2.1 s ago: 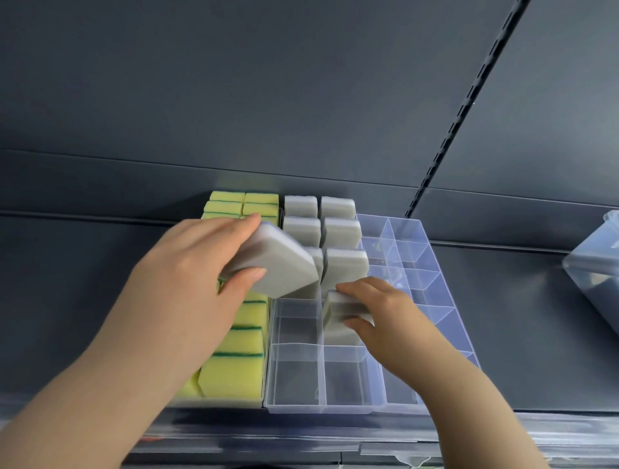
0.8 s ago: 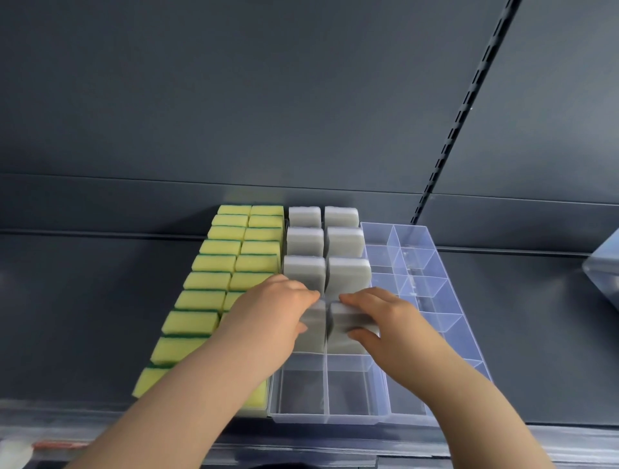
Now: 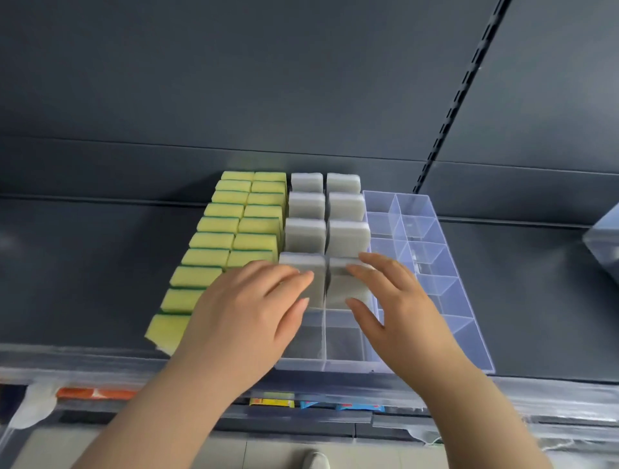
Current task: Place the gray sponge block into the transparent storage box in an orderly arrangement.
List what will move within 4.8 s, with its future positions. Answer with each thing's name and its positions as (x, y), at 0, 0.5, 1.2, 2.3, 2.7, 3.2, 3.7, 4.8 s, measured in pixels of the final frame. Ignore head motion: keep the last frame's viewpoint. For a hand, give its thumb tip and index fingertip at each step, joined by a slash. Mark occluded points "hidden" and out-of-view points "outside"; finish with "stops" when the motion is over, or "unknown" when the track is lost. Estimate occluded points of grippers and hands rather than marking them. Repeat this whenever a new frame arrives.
left hand: (301, 297)/(306, 277) (253, 449)/(276, 405) outside outside outside outside outside outside
right hand: (351, 300)/(349, 268) outside/(361, 398) unknown

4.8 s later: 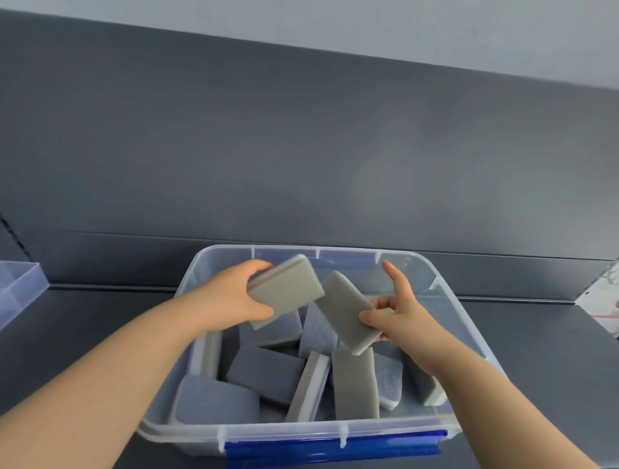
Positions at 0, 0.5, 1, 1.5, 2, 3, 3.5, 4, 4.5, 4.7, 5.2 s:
gray sponge block: (285, 289) (313, 285) (341, 300) (244, 309) outside outside outside outside outside outside outside
gray sponge block: (348, 312) (350, 313) (377, 328) (336, 306) outside outside outside outside outside outside outside
left hand: (271, 308)/(279, 264) (329, 273)/(324, 230) (337, 299)/(362, 264) (193, 345)/(240, 296) outside outside outside outside outside outside outside
right hand: (359, 316)/(373, 260) (352, 333)/(351, 261) (373, 311)/(381, 294) (347, 334)/(355, 304) outside outside outside outside outside outside outside

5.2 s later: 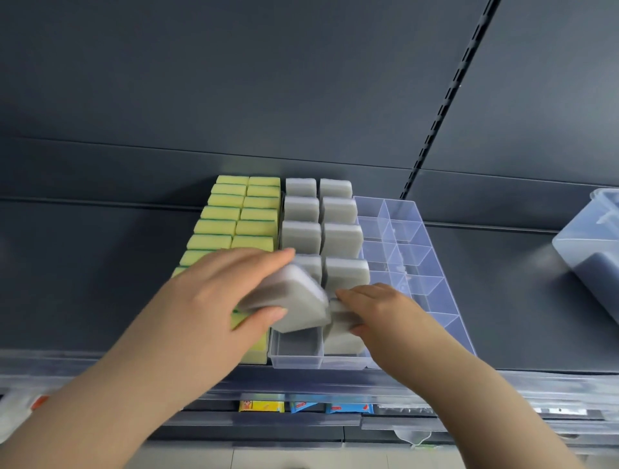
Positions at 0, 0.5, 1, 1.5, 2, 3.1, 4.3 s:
gray sponge block: (288, 299) (301, 320) (304, 328) (300, 330) (300, 330) hidden hidden
left hand: (284, 305)/(294, 252) (313, 308)/(334, 262) (317, 312)/(333, 268) (293, 325)/(297, 296) outside/(412, 453) outside outside
right hand: (349, 312)/(324, 279) (352, 316)/(328, 280) (348, 311)/(327, 280) (392, 310)/(393, 284) outside outside outside

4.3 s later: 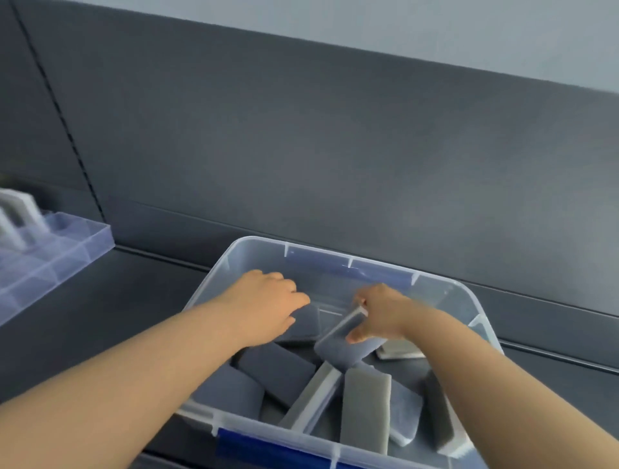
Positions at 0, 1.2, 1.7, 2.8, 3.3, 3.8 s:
gray sponge block: (299, 323) (288, 290) (268, 281) (314, 289) (321, 279) (326, 313)
gray sponge block: (348, 339) (324, 326) (354, 325) (359, 327) (386, 322) (381, 321)
left hand: (298, 312)/(310, 293) (304, 299)/(297, 252) (259, 253)/(267, 240) (308, 270)/(321, 240) (303, 288)/(308, 233) (353, 320)/(348, 281)
right hand: (345, 338)/(358, 311) (306, 299)/(314, 293) (343, 326)/(361, 309) (346, 337)/(376, 323) (365, 318)/(395, 300) (369, 330)/(389, 291)

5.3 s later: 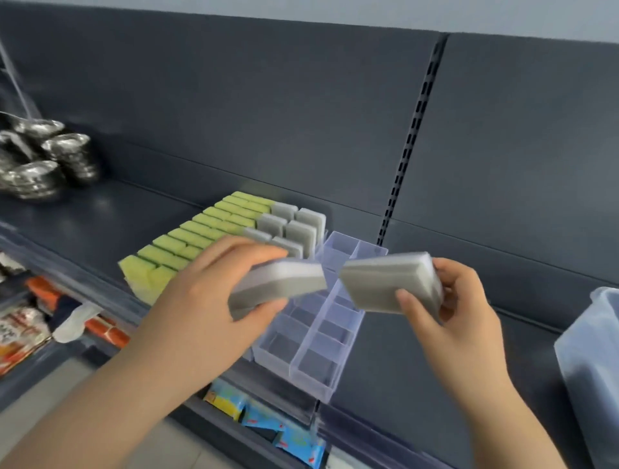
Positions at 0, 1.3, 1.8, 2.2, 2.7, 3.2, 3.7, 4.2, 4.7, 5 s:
gray sponge block: (277, 283) (326, 203) (337, 233) (342, 240) (341, 240) (340, 241) (337, 234) stops
gray sponge block: (391, 284) (372, 216) (381, 228) (371, 227) (364, 231) (361, 245) stops
left hand: (290, 302)/(292, 258) (318, 194)/(332, 173) (336, 223)/(347, 211) (336, 232)/(345, 224) (335, 231)/(344, 222) (336, 233)/(342, 224) (331, 206)/(341, 198) (196, 305)/(227, 287) (219, 466)/(259, 426) outside
right hand: (399, 295)/(421, 272) (378, 217)/(390, 198) (387, 228)/(397, 208) (378, 227)/(383, 207) (368, 227)/(368, 208) (366, 243)/(365, 225) (365, 216)/(376, 200) (243, 318)/(271, 291) outside outside

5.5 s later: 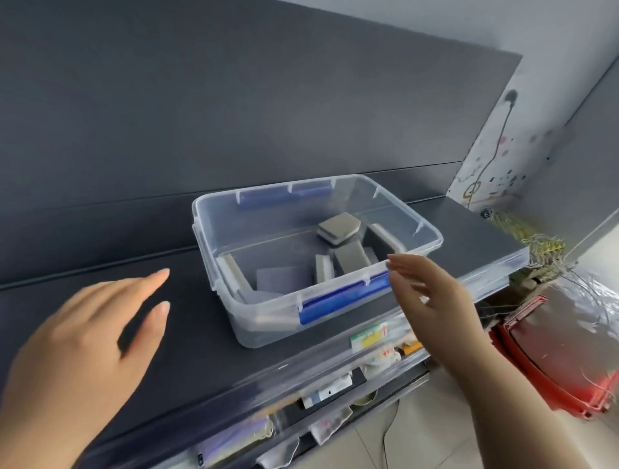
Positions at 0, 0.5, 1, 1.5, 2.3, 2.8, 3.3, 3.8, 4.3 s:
gray sponge block: (282, 280) (282, 280) (282, 280) (286, 281) (312, 203) (303, 199) (322, 190) (334, 209) (348, 191)
gray sponge block: (339, 228) (339, 228) (334, 223) (370, 199) (352, 200) (347, 179) (351, 199) (376, 165) (382, 195)
left hand: (160, 306)/(164, 270) (262, 207)/(259, 193) (274, 216)/(266, 210) (286, 274)/(287, 257) (325, 191)/(303, 185) (294, 163)/(305, 184) (337, 187)/(311, 163) (335, 222)/(336, 177) (354, 184)/(339, 164)
right hand: (389, 276)/(382, 258) (324, 211)/(318, 199) (332, 228)/(313, 221) (366, 211)/(356, 192) (342, 204)/(341, 190) (355, 172)/(352, 173) (351, 208)/(346, 196) (364, 172)/(372, 154) (360, 201)/(362, 177)

